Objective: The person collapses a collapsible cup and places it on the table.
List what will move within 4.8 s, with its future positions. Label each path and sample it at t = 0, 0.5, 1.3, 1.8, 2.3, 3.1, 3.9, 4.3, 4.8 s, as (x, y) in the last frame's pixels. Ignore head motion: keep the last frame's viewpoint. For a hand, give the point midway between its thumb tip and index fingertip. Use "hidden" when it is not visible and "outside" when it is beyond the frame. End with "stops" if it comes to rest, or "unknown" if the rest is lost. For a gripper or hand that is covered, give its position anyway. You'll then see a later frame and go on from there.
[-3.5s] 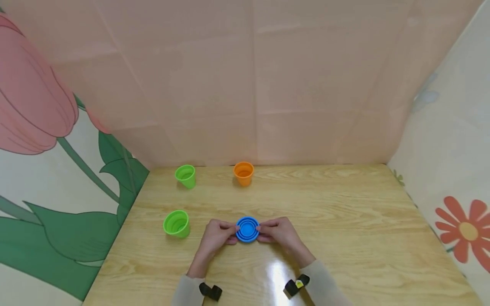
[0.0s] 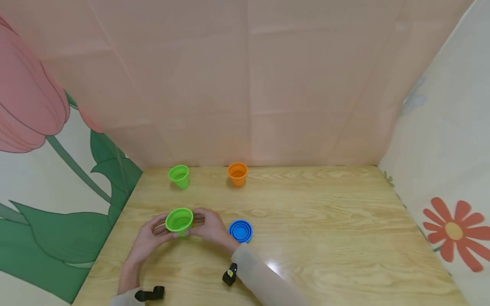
green collapsible cup: (180, 222) (208, 216) (257, 215) (272, 219) (269, 226) (271, 228) (272, 235) (270, 231) (268, 233)
left hand: (185, 224) (213, 217) (262, 217) (275, 220) (274, 220) (270, 218) (275, 225) stops
right hand: (194, 224) (221, 217) (270, 218) (285, 223) (288, 219) (286, 222) (287, 227) (288, 222) (285, 225)

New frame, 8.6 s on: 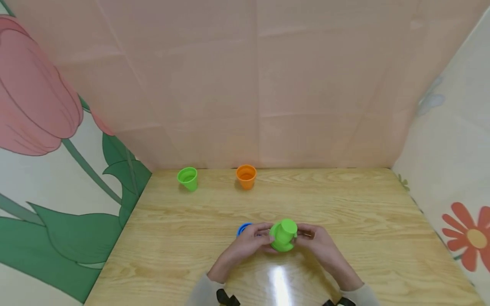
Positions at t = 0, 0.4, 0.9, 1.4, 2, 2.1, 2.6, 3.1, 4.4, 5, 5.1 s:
right hand: (299, 233) (298, 235) (295, 235) (295, 238) (295, 240) (295, 240) (296, 239) (297, 243) (300, 238) stops

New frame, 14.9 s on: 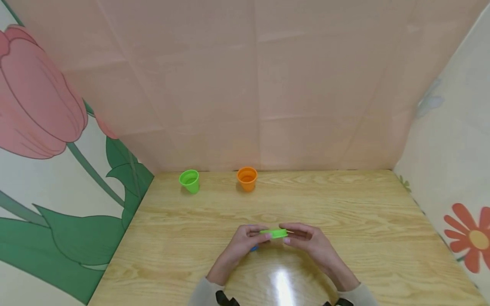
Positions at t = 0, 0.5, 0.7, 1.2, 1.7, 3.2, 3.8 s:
green collapsible cup: (275, 234) (275, 234) (276, 234) (277, 236) (276, 236) (266, 235) (239, 235)
left hand: (280, 233) (280, 230) (278, 230) (277, 229) (277, 229) (266, 231) (240, 232)
right hand: (293, 233) (295, 234) (294, 234) (296, 237) (297, 238) (285, 234) (258, 236)

